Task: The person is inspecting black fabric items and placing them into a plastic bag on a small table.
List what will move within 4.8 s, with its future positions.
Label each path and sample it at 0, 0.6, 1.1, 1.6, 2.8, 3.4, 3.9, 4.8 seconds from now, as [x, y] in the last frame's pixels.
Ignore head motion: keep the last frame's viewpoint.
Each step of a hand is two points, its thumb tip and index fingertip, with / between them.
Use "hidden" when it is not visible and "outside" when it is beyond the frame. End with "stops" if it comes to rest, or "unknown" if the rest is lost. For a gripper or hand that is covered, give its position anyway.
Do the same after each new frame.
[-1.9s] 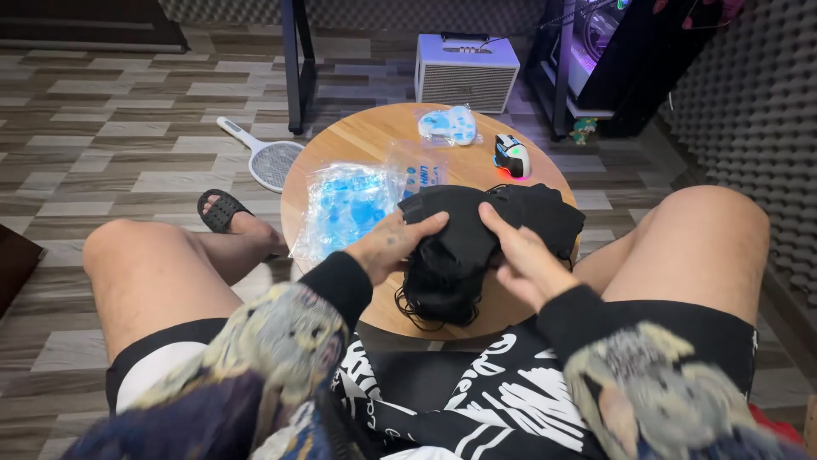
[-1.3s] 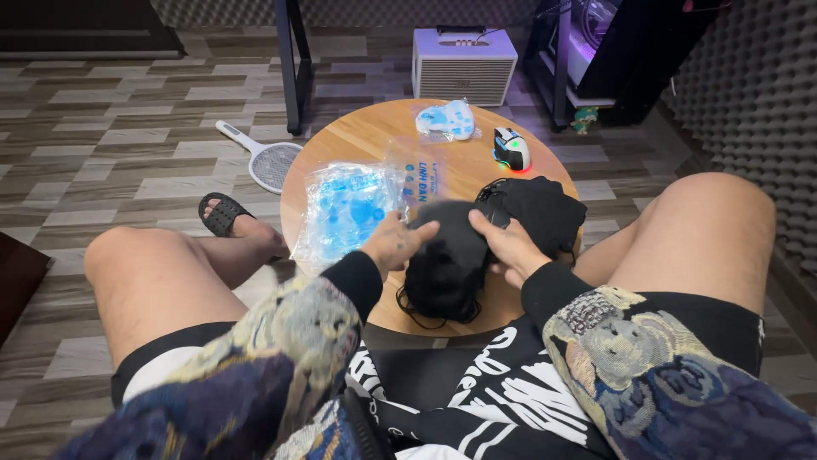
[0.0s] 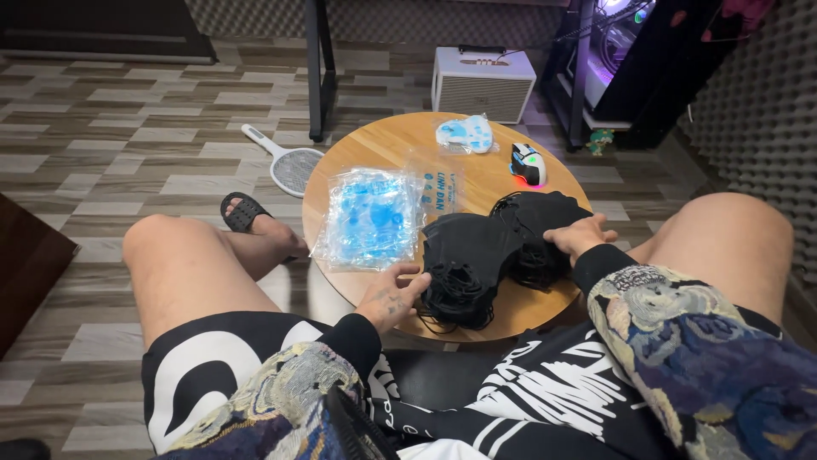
small stack of black face masks: hidden hidden hidden [479, 244] [407, 236] [416, 235] [415, 239] [407, 231]
black face mask: hidden hidden hidden hidden hidden hidden [477, 239] [499, 221]
left hand: [433, 273]/[419, 270] [417, 271]/[420, 272] [416, 269]/[423, 271] [415, 263]/[422, 264] [414, 224]/[408, 221] [423, 220]/[420, 228] [416, 224]/[416, 234] [384, 212]/[389, 219]
right hand: [545, 239]/[591, 230] [517, 228]/[534, 220] [506, 247]/[525, 233] [522, 239]/[528, 231] [530, 237]/[527, 226] [497, 234]/[524, 206] [495, 248]/[517, 225] [535, 216]/[534, 211]

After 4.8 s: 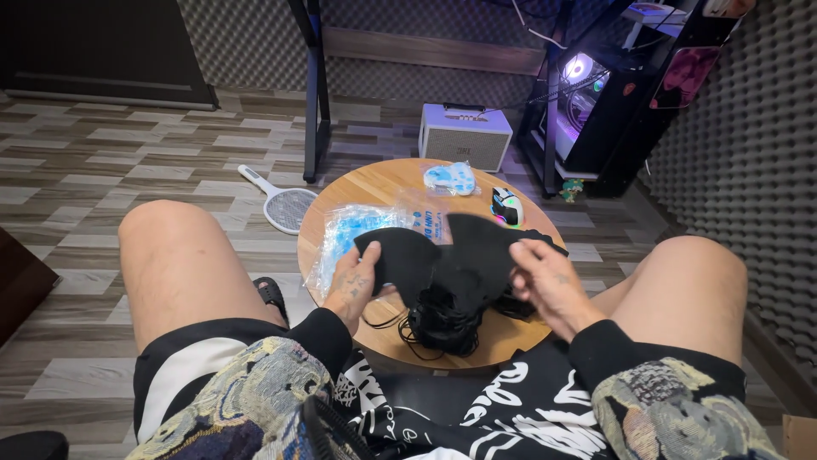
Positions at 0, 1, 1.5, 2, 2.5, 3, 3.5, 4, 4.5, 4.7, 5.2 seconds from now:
small stack of black face masks: [398, 259] [435, 275] [426, 267] [397, 254] [392, 251] [388, 256] [402, 260] [430, 277] [429, 275] [434, 270] [432, 266]
black face mask: [483, 253] [441, 274] hidden hidden hidden hidden hidden hidden hidden hidden hidden
black face mask: hidden hidden hidden [460, 272] [468, 269] [484, 255] [437, 271] hidden hidden hidden hidden
left hand: [378, 241]/[382, 249] [426, 266]/[436, 264] [416, 259]/[415, 266] [380, 258]/[376, 260] [376, 255]/[372, 257] [384, 250]/[378, 247] [420, 256]/[422, 258] [430, 264]/[431, 264] [415, 255]/[419, 255] [404, 233]/[413, 228] [399, 230]/[409, 218]
right hand: [514, 248]/[513, 245] [468, 264]/[471, 277] [475, 255]/[478, 261] [480, 286]/[507, 272] [503, 272]/[510, 266] [517, 254]/[515, 251] [469, 269]/[472, 256] [464, 270]/[462, 275] [466, 264]/[462, 271] [468, 263]/[462, 274] [466, 265]/[463, 280]

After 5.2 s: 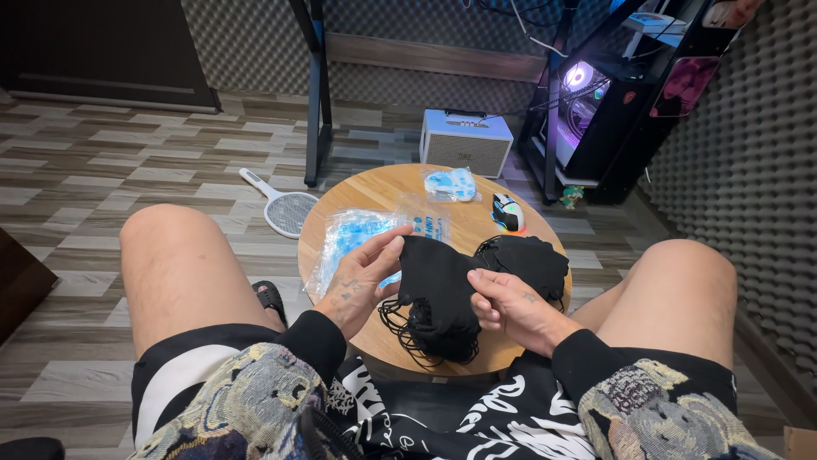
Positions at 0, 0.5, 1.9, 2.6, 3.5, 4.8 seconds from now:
small stack of black face masks: [435, 273] [436, 275] [393, 261] [394, 256] [431, 280] [435, 280]
black face mask: hidden hidden [463, 283] [435, 278] hidden hidden
left hand: [403, 238]/[412, 226] [405, 236]/[408, 234] [389, 255]/[389, 259] [417, 254]/[418, 263] [431, 266]/[433, 276] [402, 237]/[413, 232]
right hand: [469, 272]/[466, 287] [470, 271]/[467, 283] [497, 282]/[508, 281] [471, 267]/[470, 263] [464, 274]/[461, 274] [462, 273]/[456, 286]

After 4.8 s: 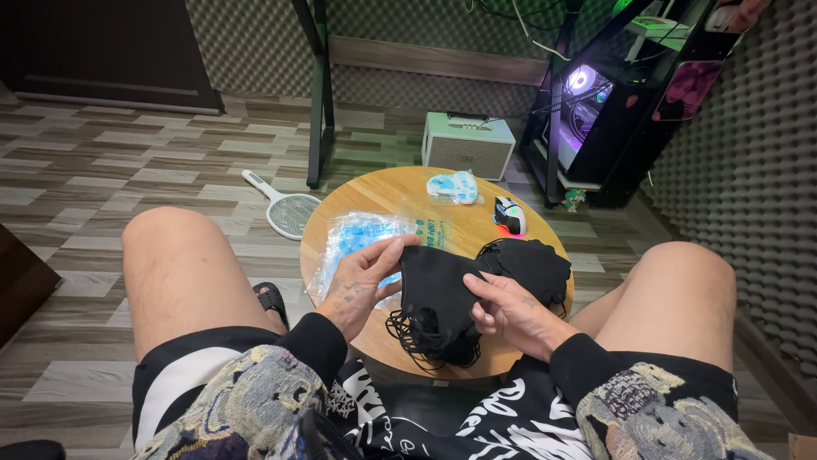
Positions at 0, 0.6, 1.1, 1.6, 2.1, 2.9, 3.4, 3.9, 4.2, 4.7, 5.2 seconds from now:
small stack of black face masks: [437, 284] [433, 286] [389, 255] [389, 252] [382, 256] [413, 269] [442, 278] [437, 277] [440, 275] [438, 275] [396, 255]
black face mask: hidden hidden [458, 281] [459, 282] [486, 264] [439, 278] hidden hidden hidden hidden hidden
left hand: [404, 240]/[415, 235] [440, 278]/[442, 288] [386, 249]/[385, 258] [385, 247]/[387, 256] [378, 247]/[378, 257] [434, 270]/[434, 276] [415, 240]/[417, 239] [412, 259]/[411, 246] [409, 240]/[416, 228] [426, 247]/[427, 249] [405, 254]/[397, 267]
right hand: [464, 277]/[458, 290] [457, 278]/[456, 289] [489, 288]/[506, 280] [492, 297]/[510, 286] [519, 258]/[520, 255] [470, 271]/[463, 272] [478, 267]/[471, 274] [471, 265]/[466, 273] [470, 267]/[462, 277] [470, 262]/[465, 272] [490, 272]/[494, 273]

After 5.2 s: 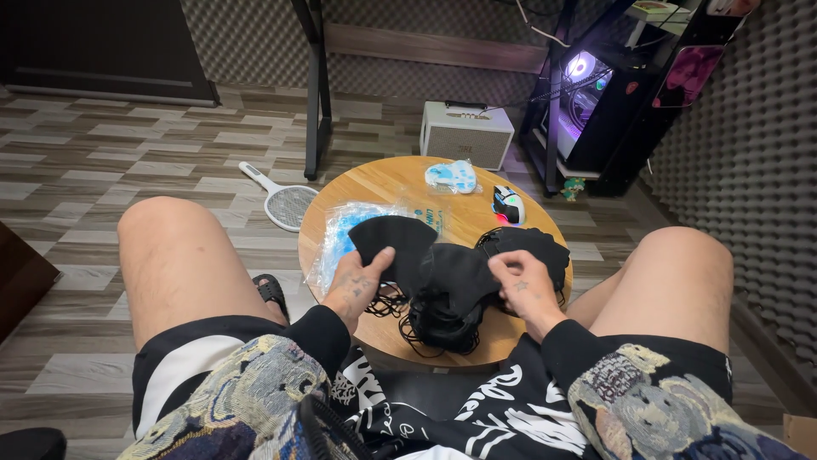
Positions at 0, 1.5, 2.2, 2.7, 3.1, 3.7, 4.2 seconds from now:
small stack of black face masks: [394, 245] [404, 253] [433, 276] [434, 274] [439, 268] [434, 266] [432, 272]
black face mask: [462, 272] [435, 271] hidden hidden hidden hidden hidden
left hand: [403, 244]/[395, 258] [425, 253]/[424, 264] [440, 282]/[439, 289] [429, 259]/[428, 255] [408, 228]/[413, 229] [403, 230]/[412, 221] [438, 266]/[440, 278]
right hand: [489, 262]/[493, 263] [471, 265]/[473, 260] [470, 263]/[465, 270] [471, 262]/[467, 271] [466, 256]/[471, 276] [462, 261]/[468, 279] [459, 259]/[466, 278]

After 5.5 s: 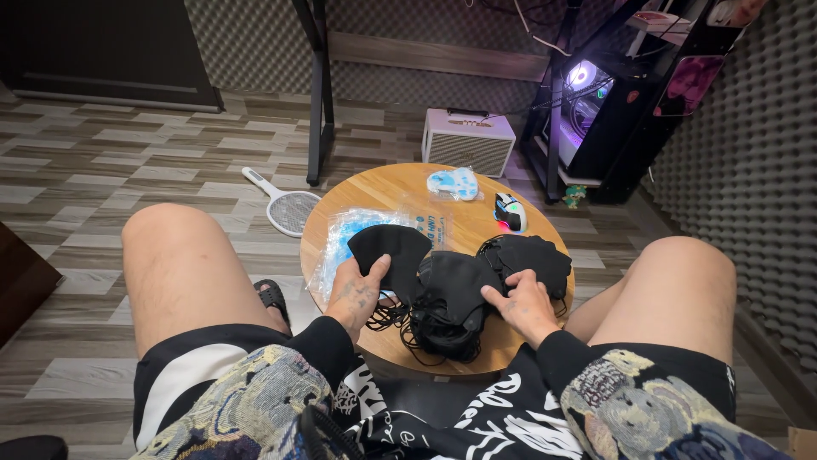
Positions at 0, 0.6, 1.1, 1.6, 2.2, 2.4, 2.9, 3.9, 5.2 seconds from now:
small stack of black face masks: [392, 256] [390, 255] [385, 256] [411, 273] [434, 275] [431, 276] [436, 275] [434, 279] [389, 255]
black face mask: [460, 279] [460, 279] [454, 253] [434, 275] hidden hidden hidden hidden hidden
left hand: [386, 252]/[379, 258] [386, 251]/[378, 258] [384, 253]/[374, 264] [434, 266]/[433, 280] [405, 231]/[404, 250] [416, 257]/[417, 252] [406, 234]/[416, 228] [443, 279]/[441, 287] [389, 249]/[382, 257]
right hand: [484, 290]/[510, 286] [499, 286]/[509, 280] [492, 251]/[491, 247] [468, 269]/[470, 261] [470, 272]/[467, 277] [468, 269]/[465, 279] [468, 266]/[468, 286] [461, 268]/[452, 277] [491, 289]/[497, 287]

